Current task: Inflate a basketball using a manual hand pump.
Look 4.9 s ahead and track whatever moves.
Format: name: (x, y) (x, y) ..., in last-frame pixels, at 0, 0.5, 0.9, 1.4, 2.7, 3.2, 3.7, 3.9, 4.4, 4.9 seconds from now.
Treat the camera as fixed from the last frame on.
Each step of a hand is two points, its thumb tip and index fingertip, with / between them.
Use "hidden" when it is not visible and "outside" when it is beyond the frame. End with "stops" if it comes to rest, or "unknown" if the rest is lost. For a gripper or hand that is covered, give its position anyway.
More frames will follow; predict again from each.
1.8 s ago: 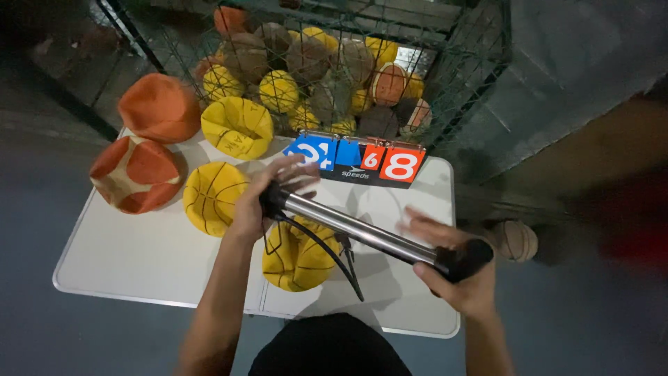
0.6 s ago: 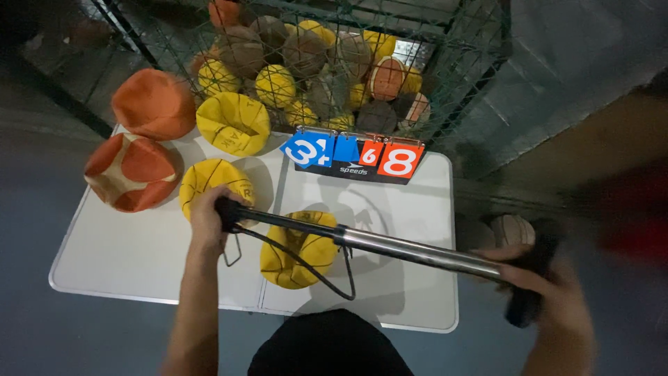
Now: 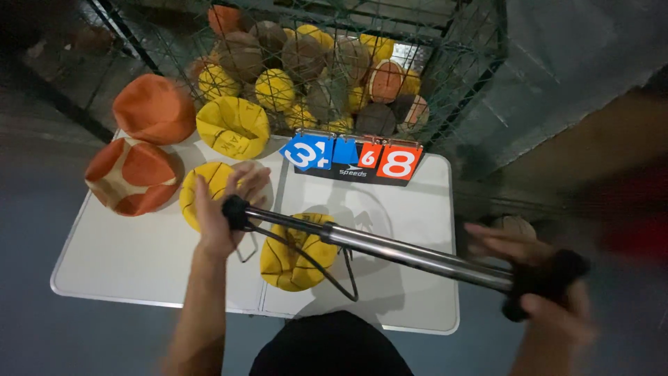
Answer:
silver and black hand pump with hose: (388, 249) (349, 241) (349, 239) (395, 249) (353, 239) (395, 247) (390, 250) (370, 247) (356, 240) (382, 244)
left hand: (201, 176)/(254, 168) (223, 175)/(279, 172) (252, 181)/(267, 197) (208, 179)/(224, 192) (265, 176)/(279, 196) (227, 172)/(244, 191) (244, 183)/(247, 153) (265, 186)/(270, 153) (268, 186)/(286, 201) (227, 180)/(247, 196)
right hand: (522, 288)/(508, 248) (409, 270)/(399, 232) (406, 262)/(401, 244) (528, 282)/(514, 265) (409, 269)/(403, 249) (531, 301)/(510, 271) (504, 250)/(530, 223) (440, 275)/(441, 212) (415, 260)/(407, 241) (494, 276)/(490, 258)

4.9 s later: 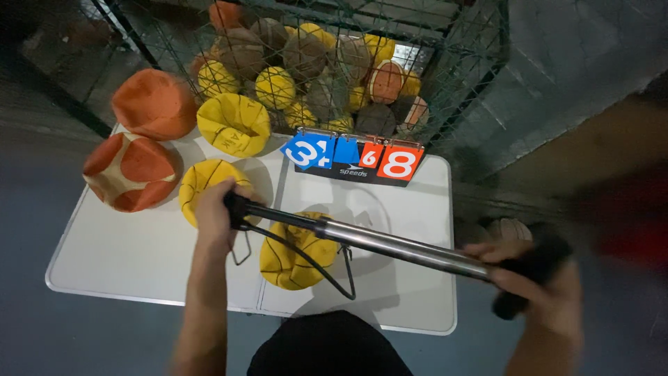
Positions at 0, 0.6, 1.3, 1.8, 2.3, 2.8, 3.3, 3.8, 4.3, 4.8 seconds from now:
silver and black hand pump with hose: (384, 244) (415, 261) (358, 238) (373, 240) (411, 250) (388, 237) (365, 233) (384, 240) (422, 252) (368, 238)
left hand: (230, 177)/(250, 194) (222, 182)/(235, 170) (264, 172)/(288, 176) (239, 171)/(254, 187) (207, 170)/(227, 186) (238, 168)/(283, 153) (277, 172)/(296, 188) (260, 171)/(277, 193) (225, 169)/(244, 173) (270, 174)/(281, 146)
right hand: (495, 277)/(491, 260) (579, 308)/(551, 265) (412, 277)/(399, 241) (460, 278)/(451, 258) (560, 296)/(543, 270) (491, 284)/(491, 217) (420, 261)/(411, 237) (473, 273)/(466, 257) (579, 281)/(592, 261) (451, 250)/(438, 216)

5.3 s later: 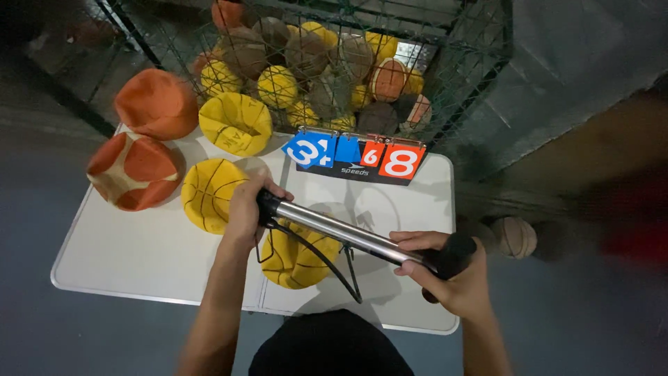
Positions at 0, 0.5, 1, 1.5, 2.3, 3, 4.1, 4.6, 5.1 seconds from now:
silver and black hand pump with hose: (355, 236) (381, 243) (410, 248) (361, 242) (382, 243) (403, 249) (367, 236) (413, 247) (393, 241)
left hand: (263, 168)/(283, 188) (231, 171)/(244, 187) (221, 173)/(241, 165) (255, 172)/(275, 148) (241, 170)/(251, 190) (250, 174)/(264, 154) (254, 173)/(270, 186) (213, 170)/(233, 187) (252, 173)/(264, 152)
right hand: (402, 264)/(400, 249) (482, 281)/(478, 261) (573, 282)/(581, 242) (436, 301)/(424, 221) (480, 283)/(478, 264) (508, 225)/(534, 189) (436, 264)/(431, 249) (552, 284)/(542, 266) (525, 290)/(521, 221)

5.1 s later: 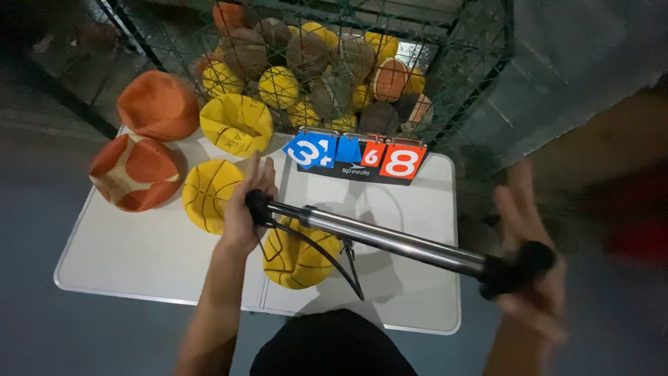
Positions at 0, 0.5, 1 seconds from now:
silver and black hand pump with hose: (390, 241) (351, 234) (363, 238)
left hand: (248, 175)/(260, 154) (251, 177)/(270, 175) (235, 176)/(254, 193)
right hand: (523, 289)/(519, 220) (397, 263)/(397, 227) (443, 275)/(447, 255)

